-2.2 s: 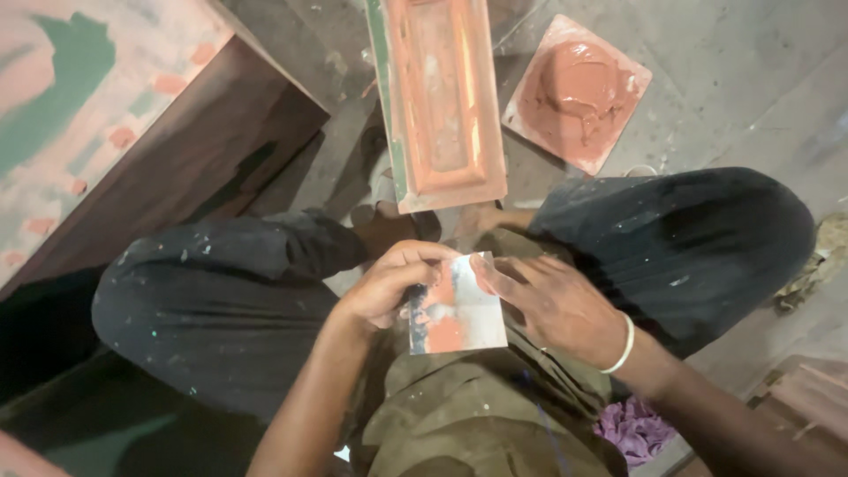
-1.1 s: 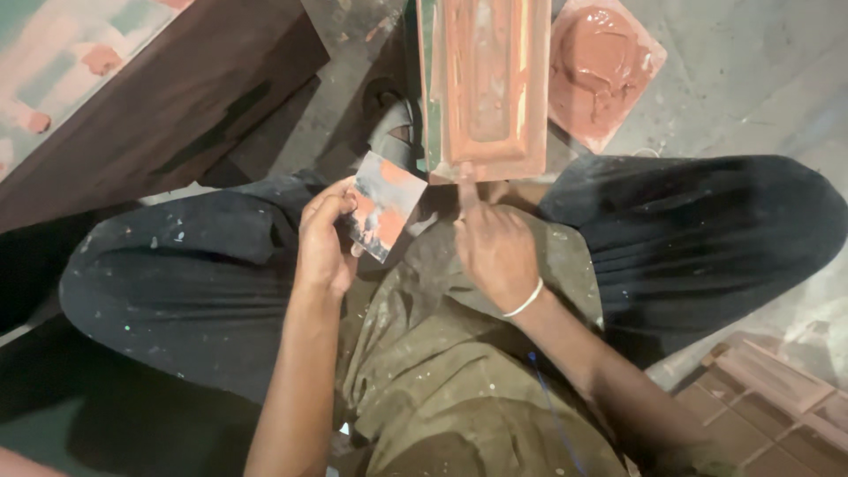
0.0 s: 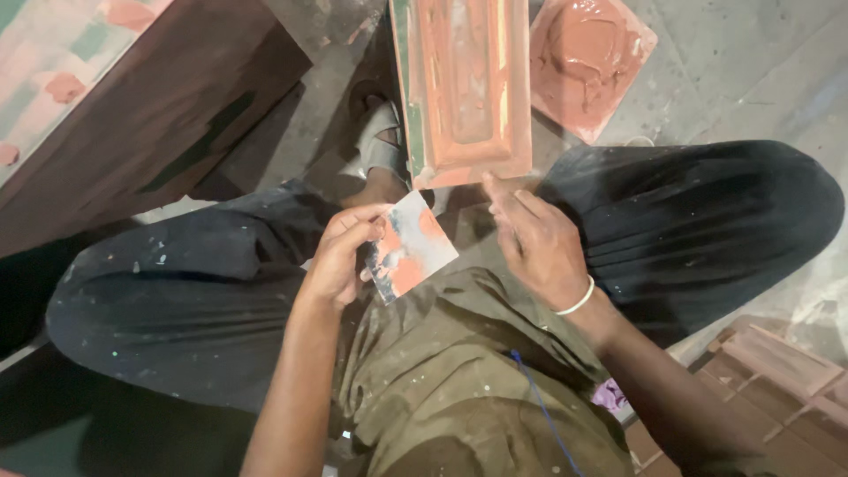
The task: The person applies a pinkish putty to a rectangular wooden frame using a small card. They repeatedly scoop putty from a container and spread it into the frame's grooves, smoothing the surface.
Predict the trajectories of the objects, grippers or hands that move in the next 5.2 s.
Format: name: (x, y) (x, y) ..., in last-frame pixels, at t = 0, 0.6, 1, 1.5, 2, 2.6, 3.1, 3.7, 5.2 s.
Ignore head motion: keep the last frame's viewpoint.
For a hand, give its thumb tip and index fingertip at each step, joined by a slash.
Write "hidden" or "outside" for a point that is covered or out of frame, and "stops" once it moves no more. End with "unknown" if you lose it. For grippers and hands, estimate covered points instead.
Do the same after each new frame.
small putty-smeared scraper card: (409, 246) (444, 260) (432, 247) (434, 248) (455, 281) (452, 258) (455, 257) (452, 214) (385, 40)
left hand: (379, 230)/(403, 219) (425, 230)/(443, 227) (398, 226)/(420, 215) (401, 230)/(422, 215) (432, 255)/(454, 240) (428, 231)/(447, 221) (430, 231)/(447, 225) (428, 180)/(452, 177) (340, 35)/(363, 10)
right hand: (501, 223)/(485, 173) (517, 269)/(473, 249) (525, 217)/(525, 167) (532, 213)/(529, 159) (522, 273)/(486, 237) (554, 228)/(542, 184) (548, 215)/(542, 168) (542, 226)/(492, 210) outside

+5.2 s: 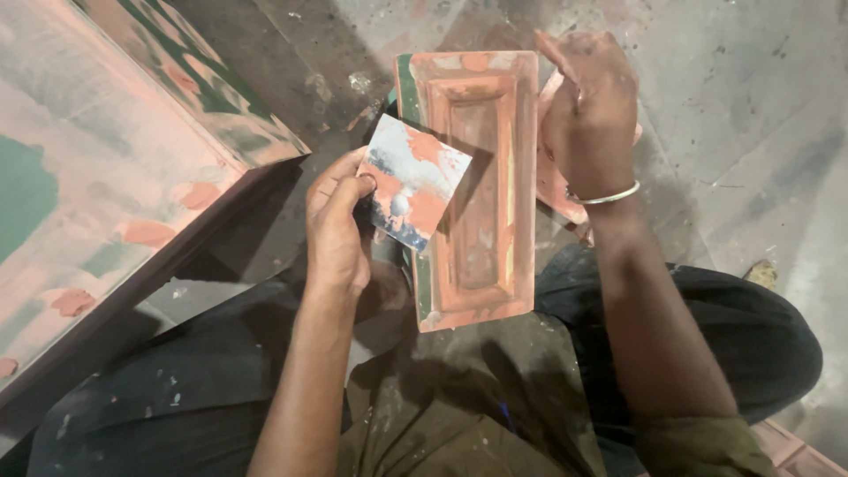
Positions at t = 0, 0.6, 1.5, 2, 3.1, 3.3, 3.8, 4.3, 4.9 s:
small putty-smeared scraper card: (413, 182) (433, 191) (410, 191) (417, 193) (390, 164) (386, 169) (441, 291) (462, 346) (495, 337)
left hand: (368, 179)/(390, 149) (384, 185)/(405, 156) (365, 173)/(382, 156) (375, 172)/(397, 158) (337, 164)/(346, 137) (340, 170)/(351, 141) (422, 264)/(452, 239) (437, 322)/(461, 304) (460, 348)/(469, 315)
right hand: (569, 81)/(538, 40) (567, 106)/(543, 64) (504, 181)/(434, 170) (491, 175)/(424, 167) (470, 91)/(462, 51) (453, 95)/(414, 61) (563, 294)/(513, 294) (542, 385)/(498, 368) (561, 398)/(558, 357)

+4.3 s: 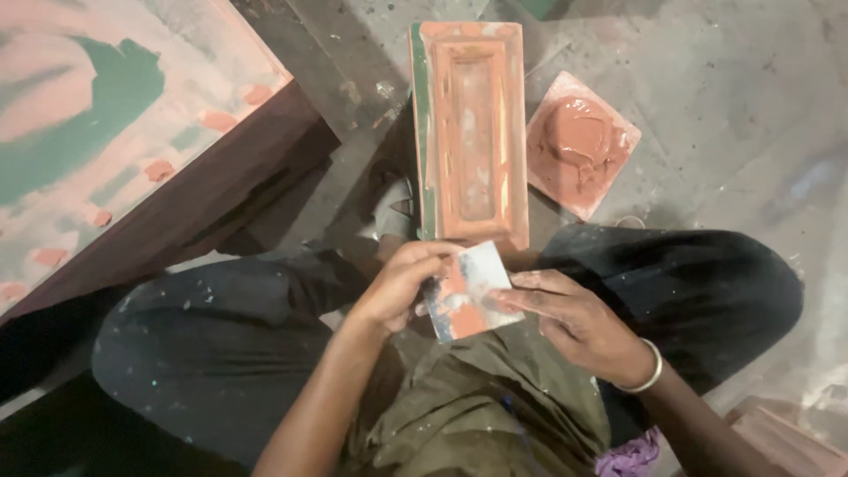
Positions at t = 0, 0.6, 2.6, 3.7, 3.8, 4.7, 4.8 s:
small putty-smeared scraper card: (470, 291) (501, 280) (550, 199) (548, 205) (562, 210) (543, 215) (548, 217)
wooden drawer with pink putty-coated front: (470, 136) (470, 136) outside hidden hidden hidden hidden
green drawer with yellow frame molding: (541, 8) (541, 8) (541, 8) (563, 40) (565, 43) (440, 71) (447, 69)
left hand: (448, 266)/(471, 255) (467, 286)/(477, 260) outside unknown
right hand: (544, 322)/(500, 295) (564, 338)/(556, 284) (545, 203)/(547, 192) (547, 216)/(544, 212) (551, 214)/(550, 205) (538, 225)/(538, 227) (538, 226)/(537, 231)

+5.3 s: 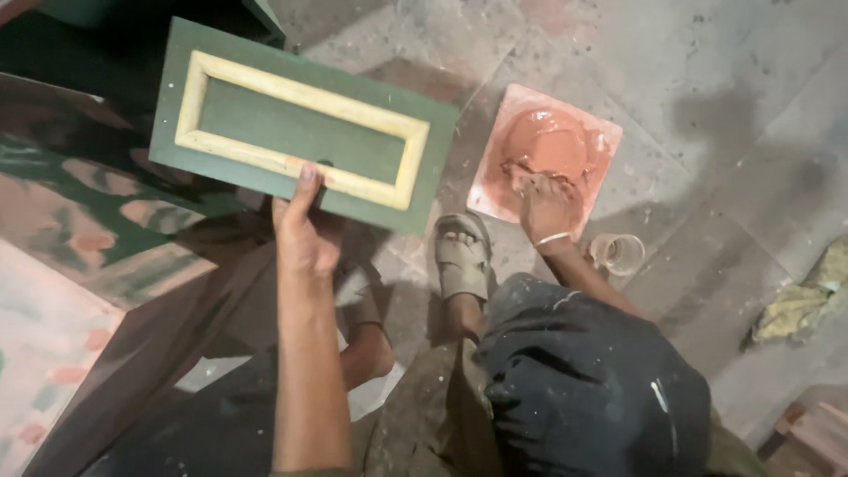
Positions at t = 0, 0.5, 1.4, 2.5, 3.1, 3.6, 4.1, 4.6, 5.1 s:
small putty-smeared scraper card: (537, 186) (627, 146) (376, 315) (362, 323) (380, 305) (417, 275) (496, 181) (341, 147) (392, 124)
green drawer with yellow frame molding: (303, 129) (328, 163) (297, 144) (310, 153) (312, 152) (311, 151) (345, 133) (365, 204) (366, 212)
left hand: (311, 164)/(308, 153) (311, 214)/(318, 193) (283, 236)/(315, 198) (291, 239)/(327, 205) (292, 236)/(328, 205) (290, 239)/(297, 200) (322, 217)/(303, 169) (316, 281)/(319, 213) (311, 209)/(279, 167)
right hand: (523, 202)/(519, 188) (643, 150)/(628, 132) (395, 338)/(361, 328) (377, 337)/(344, 314) (398, 327)/(368, 297) (446, 294)/(397, 274) (506, 197)/(485, 187) (363, 155)/(317, 131) (416, 127)/(371, 107)

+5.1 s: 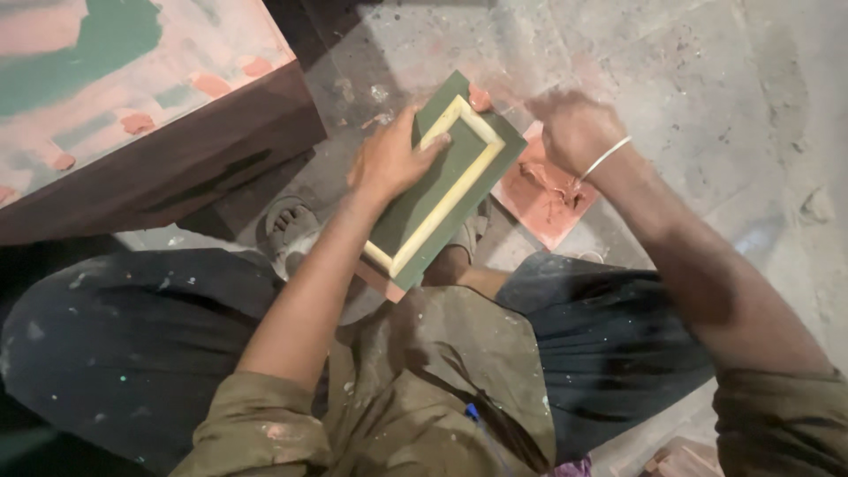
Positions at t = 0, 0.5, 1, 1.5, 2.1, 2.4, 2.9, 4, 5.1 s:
small putty-smeared scraper card: (530, 117) (506, 103) (500, 104) (494, 99) (523, 125) (496, 97) (547, 146) (492, 219) (531, 163)
left hand: (447, 140)/(422, 104) (445, 142)/(417, 109) (443, 139)/(415, 103) (444, 138)/(419, 110) (445, 139)/(418, 106) (444, 141)/(418, 110) (442, 138)/(414, 110) (438, 136)/(409, 111) (437, 133)/(407, 114)
right hand: (550, 124)/(520, 101) (522, 118)/(496, 116) (521, 123)/(492, 99) (483, 106)/(481, 94) (540, 140)/(517, 116) (505, 102)/(488, 81) (555, 162)/(527, 144) (501, 227)/(477, 202) (519, 186)/(511, 165)

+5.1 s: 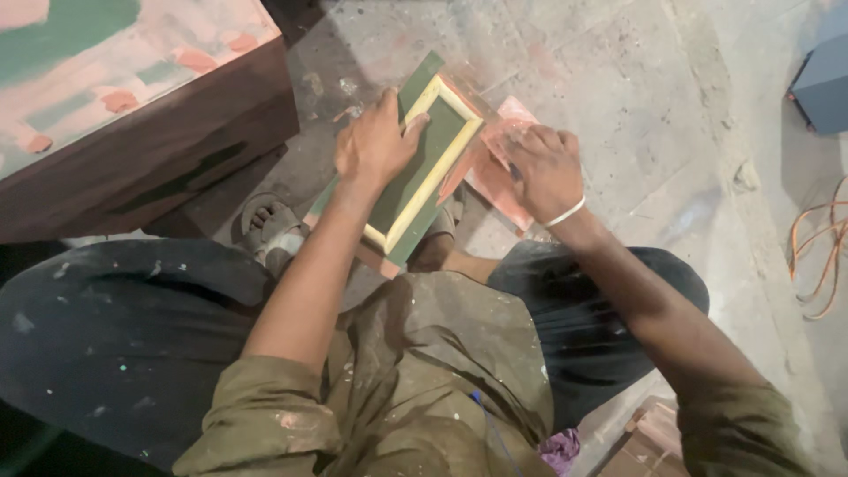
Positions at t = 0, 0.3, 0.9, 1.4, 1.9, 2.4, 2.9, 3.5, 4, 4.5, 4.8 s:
small putty-smeared scraper card: (514, 150) (462, 199) (440, 255) (416, 274) (415, 277) (427, 274) (517, 182) (494, 173) (497, 144) (410, 242) (374, 214)
green drawer with yellow frame molding: (405, 163) (400, 161) (404, 159) (400, 155) (400, 153) (405, 153) (417, 143) (405, 135) stops
left hand: (423, 120)/(392, 101) (419, 115)/(387, 104) (418, 114)/(386, 96) (415, 112)/(383, 92) (414, 110)/(381, 93) (415, 112)/(388, 89) (383, 94)/(392, 114) (351, 108)/(371, 118) (461, 189)/(457, 166) (378, 217)/(401, 204) (332, 208)/(349, 188)
right hand: (503, 171)/(496, 151) (467, 215)/(450, 194) (450, 269)/(434, 245) (423, 286)/(401, 264) (430, 294)/(400, 275) (441, 285)/(413, 265) (517, 201)/(514, 200) (501, 177)/(493, 161) (503, 162)/(496, 117) (473, 224)/(420, 207) (435, 241)/(385, 232)

